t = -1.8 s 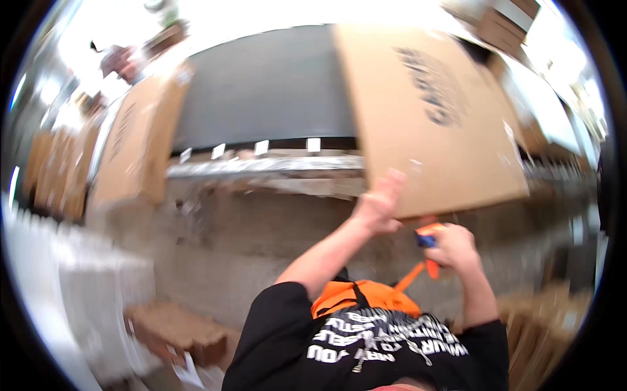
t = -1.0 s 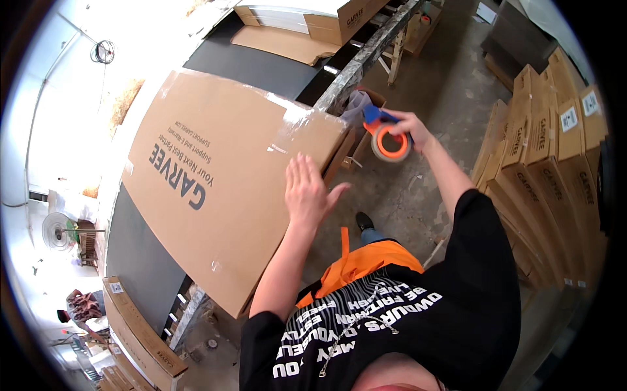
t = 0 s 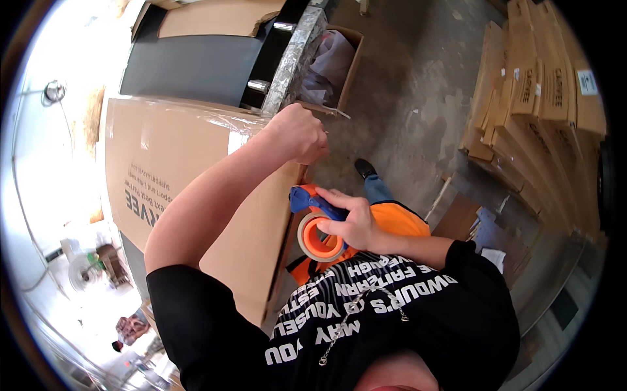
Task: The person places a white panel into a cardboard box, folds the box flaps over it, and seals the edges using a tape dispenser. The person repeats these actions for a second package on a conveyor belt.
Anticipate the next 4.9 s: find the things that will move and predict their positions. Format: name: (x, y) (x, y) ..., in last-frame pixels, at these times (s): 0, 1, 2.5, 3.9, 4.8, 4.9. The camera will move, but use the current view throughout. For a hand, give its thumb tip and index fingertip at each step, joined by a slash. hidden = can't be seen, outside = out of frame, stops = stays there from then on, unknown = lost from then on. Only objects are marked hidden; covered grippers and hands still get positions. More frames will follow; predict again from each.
orange and blue tape dispenser: (317, 225) (257, 362) (340, 355) (314, 244) (314, 247) (306, 272)
left hand: (317, 155)/(309, 152) (265, 309)/(268, 301) (273, 319)/(277, 302) (304, 203)/(262, 172) (296, 211)/(259, 184) (293, 215)/(257, 190)
right hand: (322, 225)/(318, 189) (261, 331)/(261, 314) (357, 308)/(362, 294) (324, 251)/(310, 249) (324, 257)/(309, 256) (323, 268)/(302, 272)

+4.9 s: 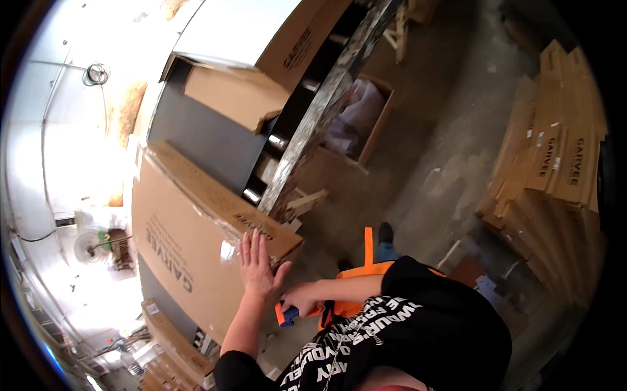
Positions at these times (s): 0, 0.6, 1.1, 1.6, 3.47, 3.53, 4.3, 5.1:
orange and blue tape dispenser: (289, 314) (495, 167) (483, 97) outside outside stops
large GARVEE cardboard box: (255, 54) (255, 54) (255, 54) (255, 54) (255, 54) (255, 54) (255, 54) (281, 74)
left hand: (290, 263)/(262, 236) (342, 92)/(325, 57) (336, 27)/(305, 14) (324, 38)/(294, 24) (252, 93)/(222, 111) (255, 90)/(226, 104) outside outside
right hand: (308, 311)/(290, 309) (497, 171)/(508, 154) (486, 96)/(492, 88) outside (329, 15)/(303, 9) (330, 16)/(303, 8) outside outside

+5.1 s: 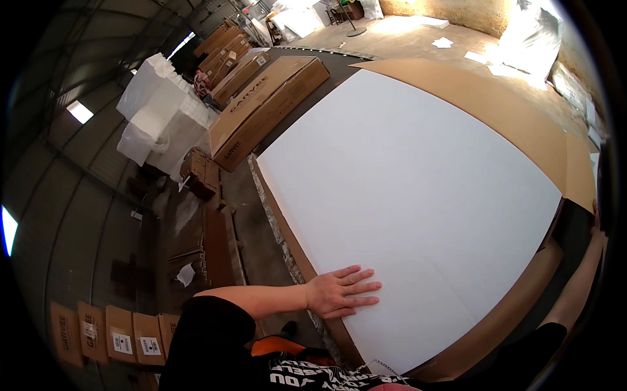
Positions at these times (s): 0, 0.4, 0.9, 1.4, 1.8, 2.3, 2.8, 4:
orange and blue tape dispenser: outside outside outside outside outside outside outside (457, 264)
large GARVEE cardboard box: (411, 200) (420, 201) (427, 205) (419, 208) (425, 208) (424, 200) (428, 200) (415, 182)
left hand: (353, 309)/(377, 298) (355, 306)/(380, 295) (367, 306)/(385, 295) (303, 288)/(314, 245) (331, 249)/(346, 243) (331, 248)/(348, 235) (351, 293)/(392, 286) (351, 284)/(377, 288)
right hand: (596, 208)/(593, 204) (594, 199)/(595, 201) (488, 349)/(499, 343) (368, 334)/(403, 326) (349, 321)/(361, 331) (368, 304)/(374, 308) (364, 325)/(372, 330) (424, 281)/(443, 269)

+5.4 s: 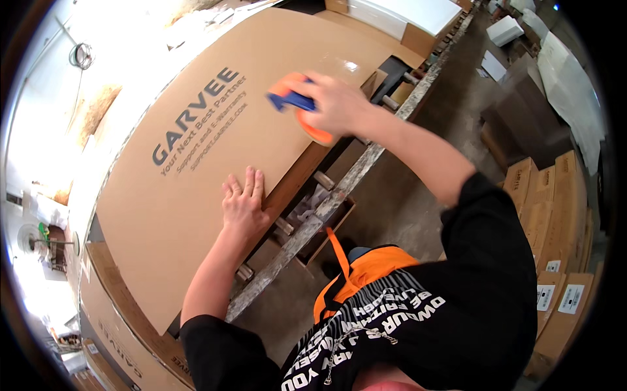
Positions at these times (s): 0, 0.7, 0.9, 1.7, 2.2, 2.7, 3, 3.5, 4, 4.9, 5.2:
orange and blue tape dispenser: (300, 106) (341, 176) (306, 200) (234, 243) (258, 283) (197, 298) (232, 313) (219, 322) (240, 281) (242, 241) (241, 240)
left hand: (267, 209)/(257, 171) (265, 214)/(258, 183) (266, 215)/(258, 181) (224, 273)/(208, 248) (204, 297)/(176, 284) (206, 297)/(182, 286) (203, 296)/(179, 286) (183, 314)/(195, 299) (180, 326)/(183, 324) (173, 309)/(163, 315) (181, 346)/(175, 350)
right hand: (311, 113)/(297, 92) (321, 199)/(320, 192) (322, 216)/(315, 200) (219, 245)/(224, 231) (257, 290)/(260, 275) (190, 305)/(194, 291) (227, 314)/(227, 304) (243, 320)/(206, 329) (271, 275)/(243, 290) (262, 239)/(237, 249) (261, 239)/(234, 250)

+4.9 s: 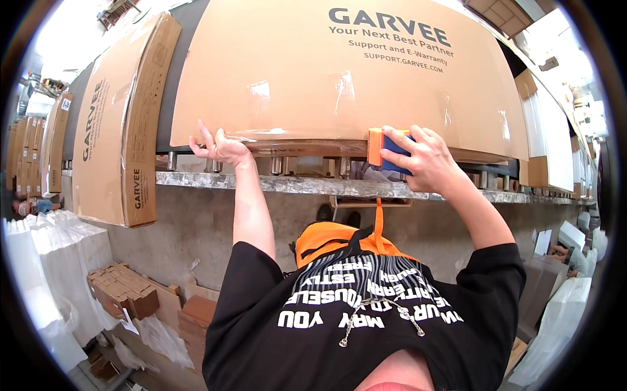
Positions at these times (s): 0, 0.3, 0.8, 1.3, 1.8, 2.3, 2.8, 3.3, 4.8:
orange and blue tape dispenser: (388, 151) (387, 148) (381, 150) (371, 145) (500, 161) (511, 168) (480, 174) (506, 177) (439, 113)
large GARVEE cardboard box: (358, 78) (358, 78) (358, 78) (358, 78) (358, 78) (358, 78) (358, 78) (358, 78) (348, 52)
left hand: (218, 129)/(200, 125) (180, 169)/(166, 167) (203, 153)/(181, 141) (283, 127)/(275, 106) (448, 156)/(454, 119) unknown
right hand: (414, 168)/(389, 153) (412, 167)/(387, 151) (404, 170)/(383, 153) (385, 169)/(382, 159) (512, 178)/(502, 166) (521, 180)/(518, 171) (489, 182)/(484, 172) (505, 186)/(507, 154) (446, 124)/(447, 96)

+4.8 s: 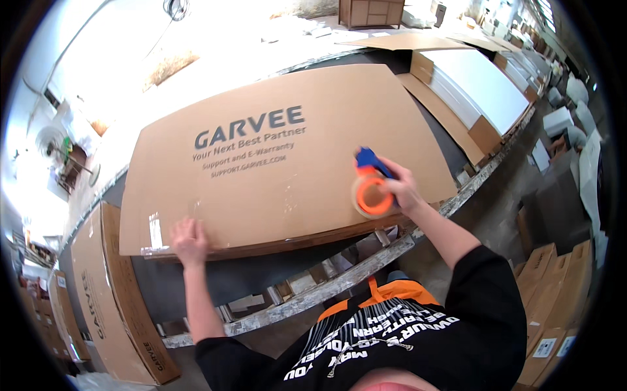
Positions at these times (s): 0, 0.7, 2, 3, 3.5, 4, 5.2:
orange and blue tape dispenser: (372, 184) (264, 263) (264, 263) (264, 263) (354, 233) (422, 292) (242, 336)
large GARVEE cardboard box: (279, 161) (288, 184) (301, 224) (277, 214) stops
left hand: (195, 224)/(191, 220) (379, 194)/(365, 178) (344, 322)/(325, 295) (374, 274)/(376, 253) (381, 283)/(372, 248) (362, 286)/(354, 253) (268, 346)/(241, 324)
right hand: (384, 187)/(374, 158) (337, 78)/(340, 72) (421, 237)/(441, 221) (324, 273)/(336, 244) (354, 234)/(351, 199) (417, 288)/(415, 278) (254, 344)/(248, 324)

